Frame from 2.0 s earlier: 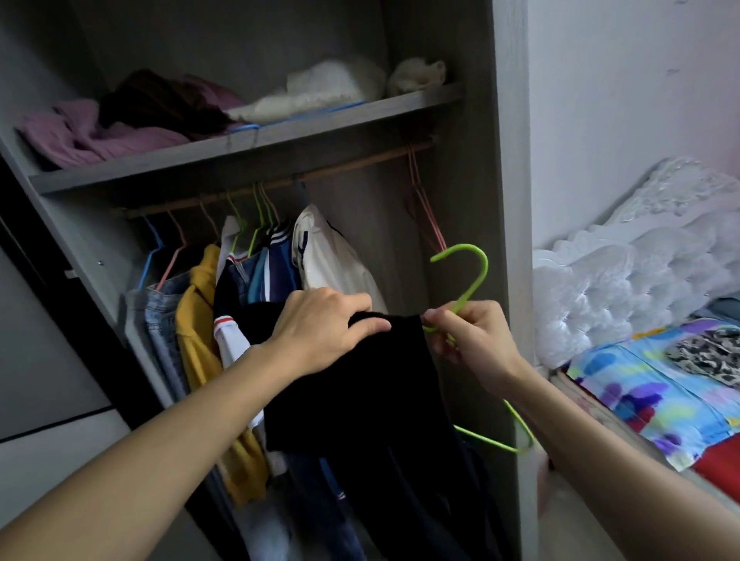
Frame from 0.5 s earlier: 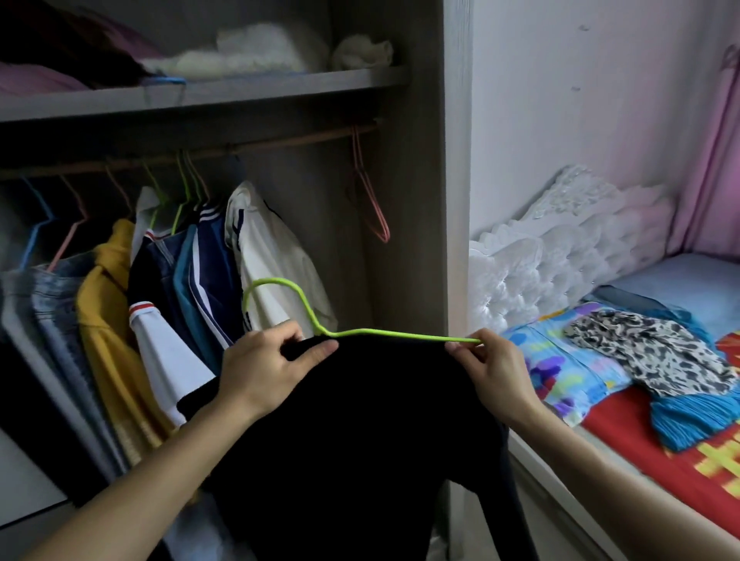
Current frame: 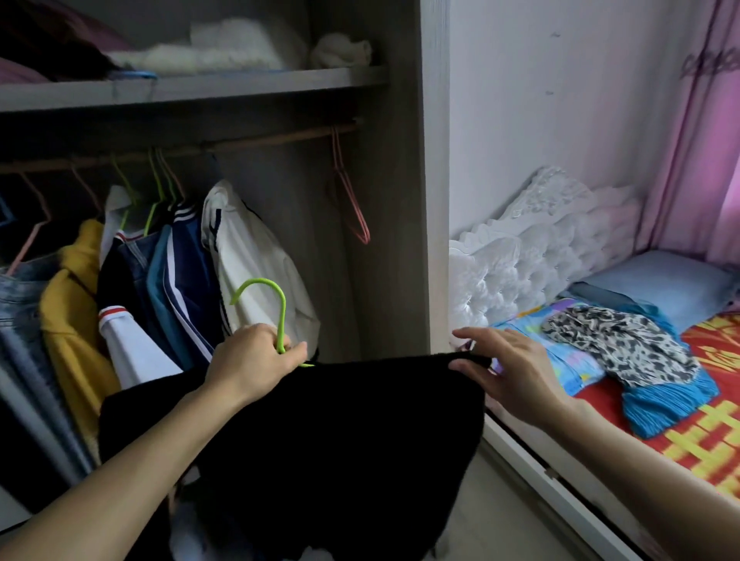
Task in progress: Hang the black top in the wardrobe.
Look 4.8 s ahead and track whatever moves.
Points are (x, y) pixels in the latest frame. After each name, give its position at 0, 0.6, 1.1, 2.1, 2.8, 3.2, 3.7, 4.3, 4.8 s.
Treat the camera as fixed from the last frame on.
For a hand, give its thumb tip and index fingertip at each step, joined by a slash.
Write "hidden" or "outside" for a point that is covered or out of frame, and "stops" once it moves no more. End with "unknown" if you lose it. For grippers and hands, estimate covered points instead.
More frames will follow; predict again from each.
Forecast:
black long-sleeved top: (324, 457) (314, 456) (333, 429) (359, 391) (281, 265) (267, 266) (214, 278) (230, 260) hidden
green hanger: (281, 341) (277, 318) (327, 292) (375, 257) (266, 154) (240, 166) (198, 172) hidden hidden
left hand: (306, 341)/(277, 365) (318, 302)/(274, 334) (270, 318)/(277, 333) (247, 287)/(244, 274) (222, 234)/(218, 220) (217, 244)/(217, 237) (134, 232)/(137, 231) (338, 263)/(337, 269) (566, 384)/(559, 386)
right hand: (454, 357)/(457, 329) (385, 353)/(385, 334) (356, 302)/(358, 303) (394, 270)/(391, 282) (266, 167)/(271, 173) (240, 184)/(246, 192) (204, 196)/(208, 208) (397, 253)/(403, 265) (727, 405)/(730, 417)

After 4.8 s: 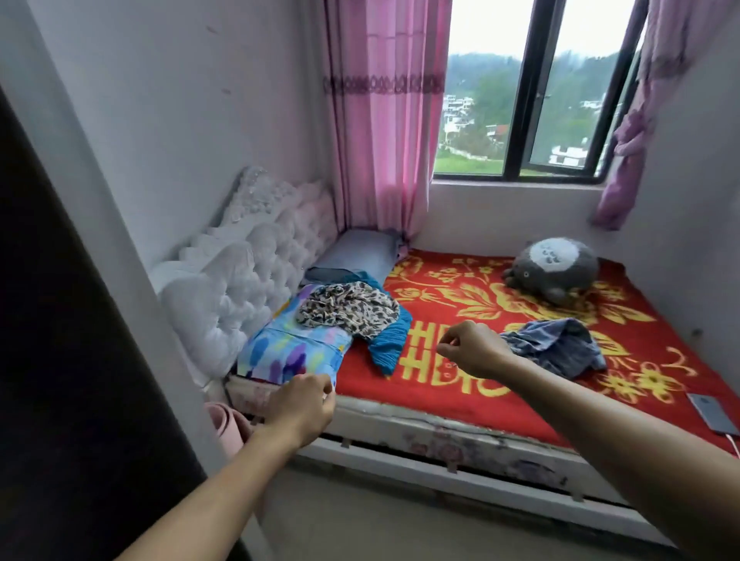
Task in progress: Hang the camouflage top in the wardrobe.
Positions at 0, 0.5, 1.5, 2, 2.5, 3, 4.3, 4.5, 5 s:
camouflage top: (349, 308) (349, 308) (348, 297) (349, 291) (365, 288) (375, 272) (362, 339) (372, 350) (459, 379)
left hand: (336, 388)/(331, 392) (334, 332)/(332, 337) (308, 310)/(306, 315) (315, 316)/(313, 320) (356, 301)/(363, 301) (342, 250)/(349, 250) (280, 253)/(288, 260) (292, 273)/(301, 275) (423, 322)/(420, 328)
right hand: (436, 346)/(440, 354) (405, 327)/(409, 334) (346, 296)/(344, 298) (351, 290)/(353, 296) (383, 264)/(385, 272) (412, 262)/(417, 262) (393, 298)/(386, 290) (421, 287)/(425, 288) (447, 292)/(452, 298)

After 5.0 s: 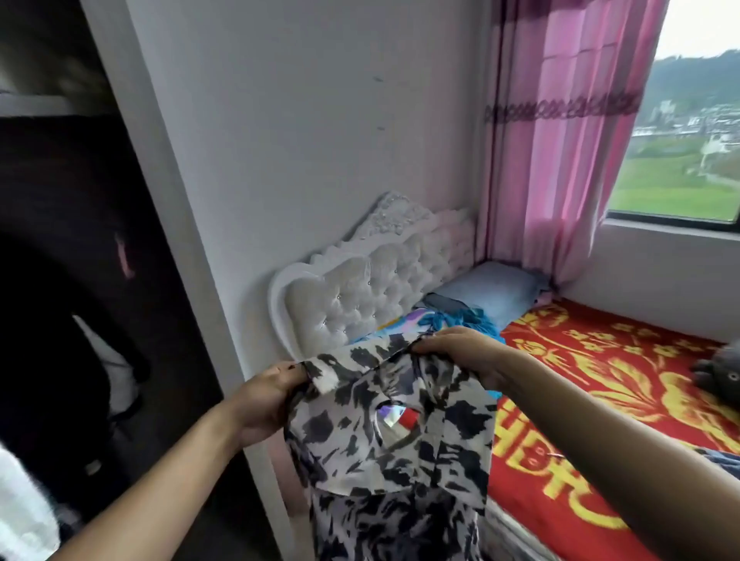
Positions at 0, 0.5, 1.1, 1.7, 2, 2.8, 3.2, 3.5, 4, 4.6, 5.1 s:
camouflage top: (393, 451) (301, 507) (64, 555) (60, 432) (9, 427) (40, 430) (58, 447) (66, 458) (98, 452) (80, 473) (55, 471)
pink hanger: (124, 257) (124, 257) (124, 257) (124, 257) (100, 216) (68, 279) (58, 329) (77, 333) (63, 363) (11, 361) outside
left hand: (334, 373)/(344, 379) (83, 464)/(74, 417) outside outside outside outside outside outside (39, 324)/(42, 337) outside outside
right hand: (412, 354)/(416, 362) (317, 415)/(329, 425) outside outside/(23, 303) (116, 238)/(118, 233) (68, 289)/(87, 268) (64, 309)/(77, 329) (74, 325)/(99, 339) (76, 351)/(85, 370) (49, 439)/(70, 427) (152, 380)/(148, 388)

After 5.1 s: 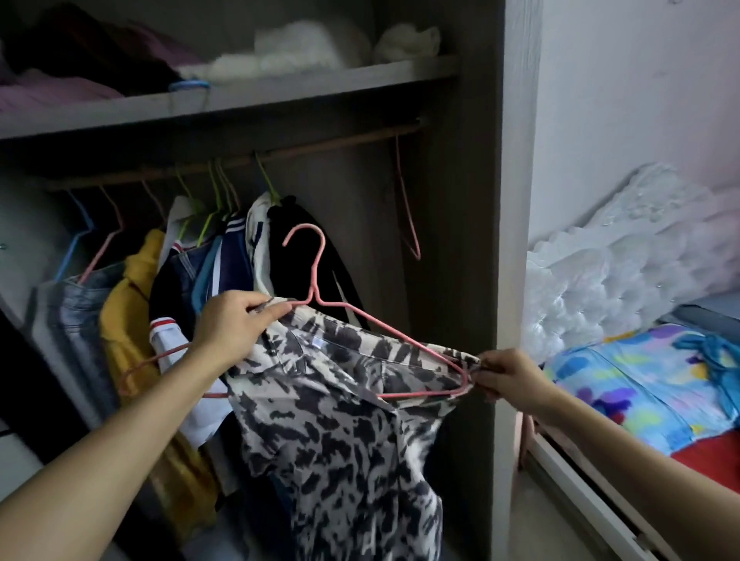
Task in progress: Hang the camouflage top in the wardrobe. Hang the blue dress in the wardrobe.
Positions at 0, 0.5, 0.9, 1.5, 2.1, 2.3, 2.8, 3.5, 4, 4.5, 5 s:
camouflage top: (347, 428) (360, 441) (384, 436) (458, 402) (392, 295) (375, 274) (355, 310) (355, 310) hidden hidden hidden
pink hanger: (314, 318) (340, 341) (375, 321) (438, 284) (332, 178) (322, 169) (308, 180) hidden hidden hidden hidden
blue dress: (717, 364) (717, 364) (717, 364) (717, 364) (717, 364) (717, 364) (717, 364) (717, 364) (717, 364) (717, 364) outside
left hand: (293, 301)/(258, 323) (301, 333)/(299, 321) (338, 306)/(337, 320) (315, 320)/(307, 304) (271, 235)/(270, 227) (270, 228)/(271, 223) (277, 220)/(278, 220) (631, 364)/(619, 366) outside outside (724, 395)/(722, 399)
right hand: (475, 376)/(477, 387) (447, 335)/(442, 348) (399, 328)/(396, 309) (444, 272)/(450, 289) (329, 174)/(335, 179) (322, 169)/(330, 169) (328, 187)/(339, 203) outside outside outside outside

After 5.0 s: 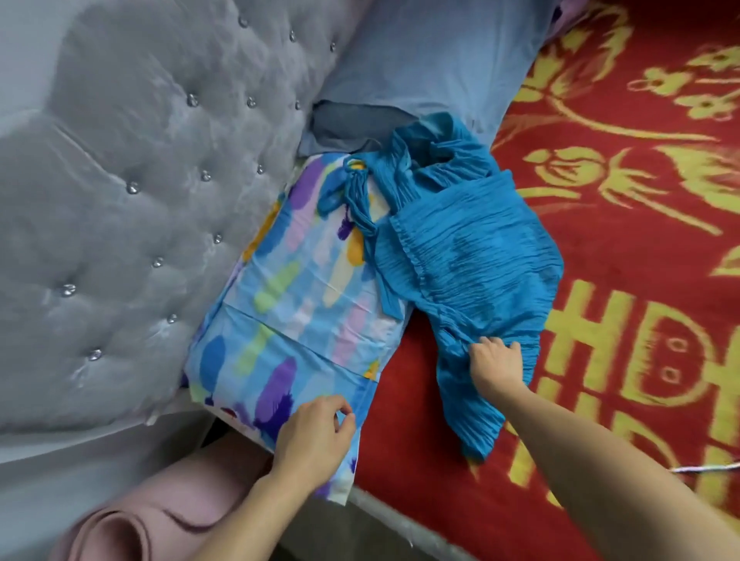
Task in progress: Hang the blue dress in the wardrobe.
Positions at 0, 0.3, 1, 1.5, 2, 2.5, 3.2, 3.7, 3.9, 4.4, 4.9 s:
blue dress: (468, 260) (497, 271) (578, 386) (532, 421) (508, 423) (528, 434) (511, 433) (447, 371) (370, 385) outside outside
left hand: (349, 408)/(351, 413) (392, 375)/(390, 380) (511, 323)/(495, 323) (485, 353)/(478, 354) (379, 417)/(367, 404) (402, 427)/(390, 422) (337, 398)/(314, 432) unknown
right hand: (479, 359)/(474, 355) (607, 358)/(604, 369) (626, 374)/(667, 343) (547, 471)/(585, 503) (479, 393)/(476, 366) (637, 445)/(626, 445) (594, 381)/(581, 396) unknown

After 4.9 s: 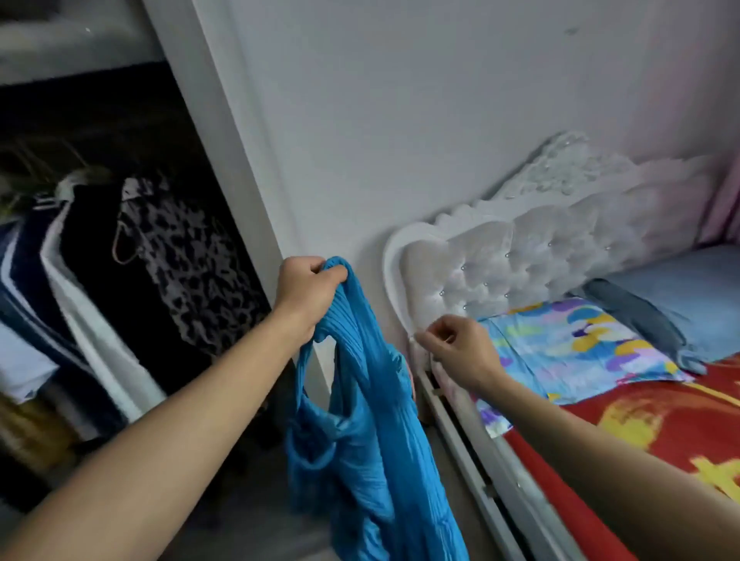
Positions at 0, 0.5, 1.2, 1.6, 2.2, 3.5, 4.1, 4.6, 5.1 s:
pink hanger: hidden (233, 183) (233, 183) (233, 183) (212, 175) (167, 380) (123, 412) (112, 417) (124, 419)
blue dress: (370, 434) (202, 485) (83, 434) (112, 360) (42, 330) (41, 434) outside outside outside
left hand: (343, 276)/(330, 283) (77, 348)/(34, 363) (29, 342)/outside (69, 267)/(52, 289) (58, 283)/(48, 275) (47, 286)/(49, 316) outside outside outside
right hand: (414, 335)/(432, 347) (289, 370)/(279, 375) (186, 289)/(179, 297) (167, 257)/(169, 256) (215, 174)/(218, 175) (139, 347)/(147, 368) (94, 375)/(113, 398) (93, 374)/(98, 397) (102, 376)/(122, 403)

